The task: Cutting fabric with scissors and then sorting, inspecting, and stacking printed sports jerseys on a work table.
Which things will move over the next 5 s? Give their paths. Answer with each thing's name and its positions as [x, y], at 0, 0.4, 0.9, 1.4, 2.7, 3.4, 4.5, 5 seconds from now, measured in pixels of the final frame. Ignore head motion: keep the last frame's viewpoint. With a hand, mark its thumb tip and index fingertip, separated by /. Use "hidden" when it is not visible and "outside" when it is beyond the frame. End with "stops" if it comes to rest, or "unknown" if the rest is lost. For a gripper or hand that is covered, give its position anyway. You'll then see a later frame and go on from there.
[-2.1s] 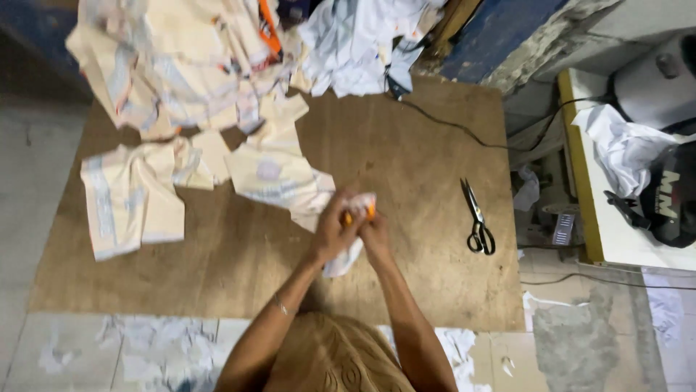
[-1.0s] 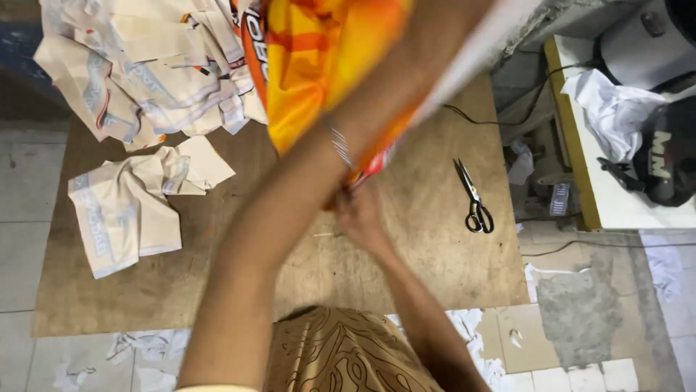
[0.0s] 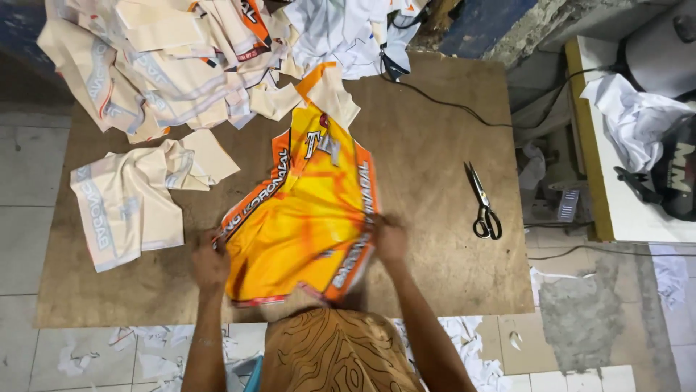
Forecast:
orange jersey front panel, Team Lakay 27: [307, 207] [327, 244] [352, 207] [344, 200] [366, 237] [366, 237] [351, 242] [419, 182]
orange jersey back panel, number 27: hidden hidden hidden [164, 1] [361, 184] [355, 142] [403, 149] [300, 227]
left hand: [222, 238]/[219, 233] [301, 252]/[295, 219] [317, 245]/[316, 190] [226, 39]/[219, 30] [301, 158]/[303, 150] [330, 187]/[308, 159] [334, 207]/[336, 199] [281, 180]/[314, 155]
right hand: [369, 229]/[368, 216] [378, 244]/[383, 223] [390, 239]/[398, 190] [371, 218]/[381, 196] [432, 223]/[437, 204] [367, 205]/[376, 181] [374, 205]/[379, 203] [410, 272]/[397, 274]

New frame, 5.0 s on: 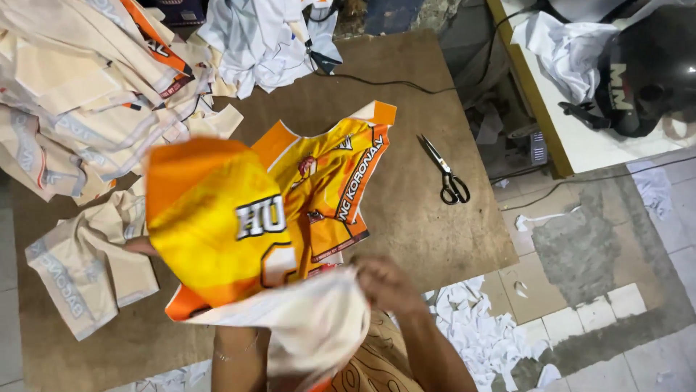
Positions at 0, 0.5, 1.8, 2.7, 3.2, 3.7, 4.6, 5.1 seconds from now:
orange jersey front panel, Team Lakay 27: [326, 191] [318, 226] [357, 217] [356, 205] [341, 201] [340, 212] [314, 194] [324, 225]
orange jersey back panel, number 27: [245, 256] [252, 159] [298, 150] [333, 123] [317, 122] [288, 148] [215, 221] [243, 248]
left hand: [219, 213]/[252, 177] [272, 182]/[264, 166] [289, 195]/[283, 191] [295, 208]/[297, 187] [270, 238]/[271, 221] [222, 261]/[215, 242] [279, 259]/[263, 233] [244, 214]/[239, 191]
right hand: [358, 275]/[348, 279] [387, 218]/[401, 207] [399, 309]/[398, 294] [343, 296]/[348, 288] [334, 244]/[335, 239] [313, 287]/[302, 266] [357, 264]/[357, 242] [326, 274]/[319, 244]

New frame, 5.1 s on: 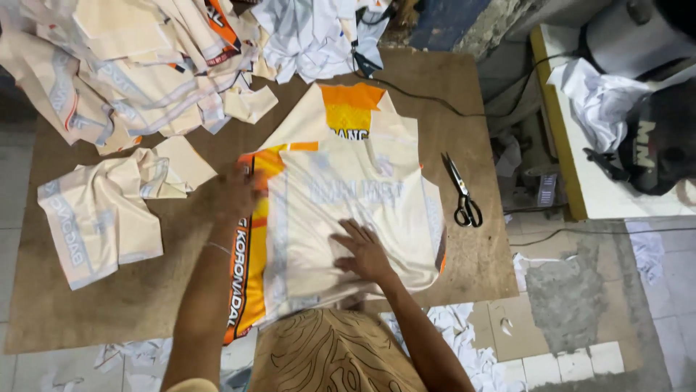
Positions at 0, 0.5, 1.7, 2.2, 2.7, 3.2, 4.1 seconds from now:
orange jersey front panel, Team Lakay 27: [348, 212] [365, 223] [305, 213] [306, 218] [330, 148] [355, 115] [352, 120]
orange jersey back panel, number 27: [256, 223] [283, 225] [304, 122] [295, 124] [355, 143] [491, 184] [477, 160]
left hand: [262, 190]/[261, 167] [265, 193]/[261, 191] [218, 218]/[213, 225] [222, 228]/[212, 228] [129, 93]/[59, 26] [113, 55]/outside [179, 31]/[136, 4]
right hand: [333, 264]/[331, 234] [289, 213]/[296, 207] [370, 174]/[382, 169] [376, 179]/[386, 177] [524, 127]/[550, 83] [584, 111]/[617, 74] [547, 62]/[558, 52]

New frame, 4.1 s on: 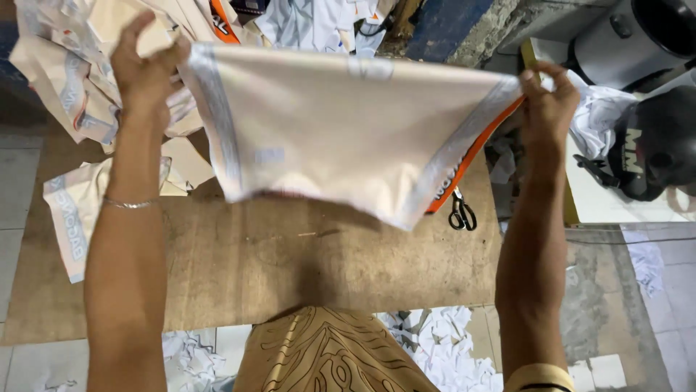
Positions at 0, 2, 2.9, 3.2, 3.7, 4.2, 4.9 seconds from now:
orange jersey front panel, Team Lakay 27: [343, 125] [285, 137] [342, 119] [333, 120] [323, 196] [325, 208] [345, 208]
orange jersey back panel, number 27: [462, 163] hidden hidden hidden [315, 137] [327, 151] [338, 187]
right hand: [527, 71]/[538, 62] [497, 115]/[507, 105] [512, 78]/[520, 71] [506, 124]/[509, 116] [411, 225]/[419, 217] [418, 250]/[431, 239] [474, 204]/[485, 198]

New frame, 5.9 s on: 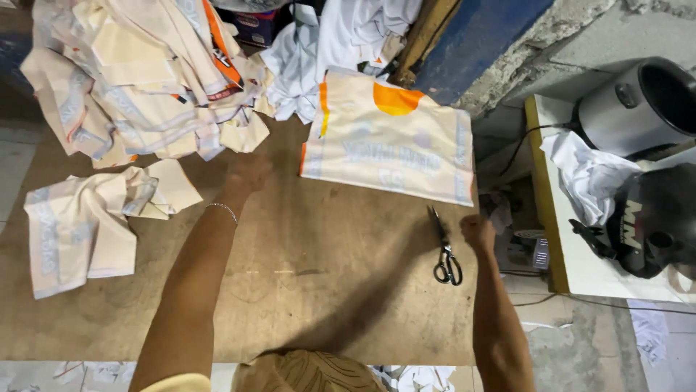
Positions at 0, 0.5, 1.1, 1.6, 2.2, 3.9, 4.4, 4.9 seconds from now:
orange jersey back panel, number 12: [196, 49] [142, 9] [247, 245] [96, 240] [271, 236] outside stops
orange jersey front panel, Team Lakay 12: [92, 223] [92, 223] [92, 223] [92, 223] [92, 223] [239, 216] [296, 154] [243, 243]
left hand: [269, 166]/[269, 154] [220, 77]/[200, 59] [207, 220]/[214, 218] outside [216, 309]/[192, 291] [79, 146]/[100, 118] unknown
right hand: [464, 217]/[463, 225] [360, 246]/[363, 243] [318, 264]/[321, 259] [439, 164]/[554, 146] [379, 308]/[386, 299] [321, 192]/[339, 170] [546, 79]/[554, 84] [546, 294]/[535, 269]

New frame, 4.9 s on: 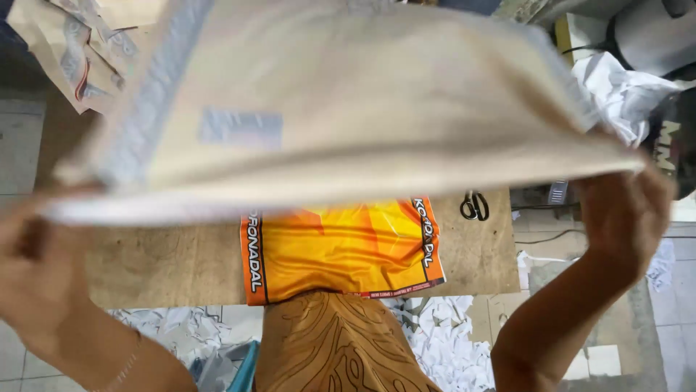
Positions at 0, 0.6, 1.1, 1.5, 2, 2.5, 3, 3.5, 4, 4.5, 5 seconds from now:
orange jersey back panel, number 12: [339, 248] [339, 248] [242, 168] [326, 107] [321, 122] [325, 136] [330, 141] [248, 271] [249, 146] outside [407, 17]
orange jersey front panel, Team Lakay 12: [343, 114] [335, 147] [339, 182] [333, 211] [328, 217] [329, 222] [332, 226] [341, 227] [398, 141] [453, 9] [413, 79]
left hand: [74, 202]/[91, 193] [252, 262]/[245, 257] [279, 244]/[261, 218] [242, 244]/[232, 244] [245, 223]/[219, 215] [236, 219]/[207, 196] [231, 235]/[210, 211] [187, 185]/[161, 154] [238, 55]/outside outside [320, 144]/[304, 125]
right hand: [620, 170]/[606, 150] [424, 225]/[428, 220] [399, 233]/[419, 213] [418, 227]/[428, 227] [405, 195]/[418, 187] [422, 194]/[434, 179] [424, 218]/[431, 202] [501, 196]/[518, 153] [605, 113]/[615, 93] [622, 32]/[636, 9] [459, 192]/[471, 183]

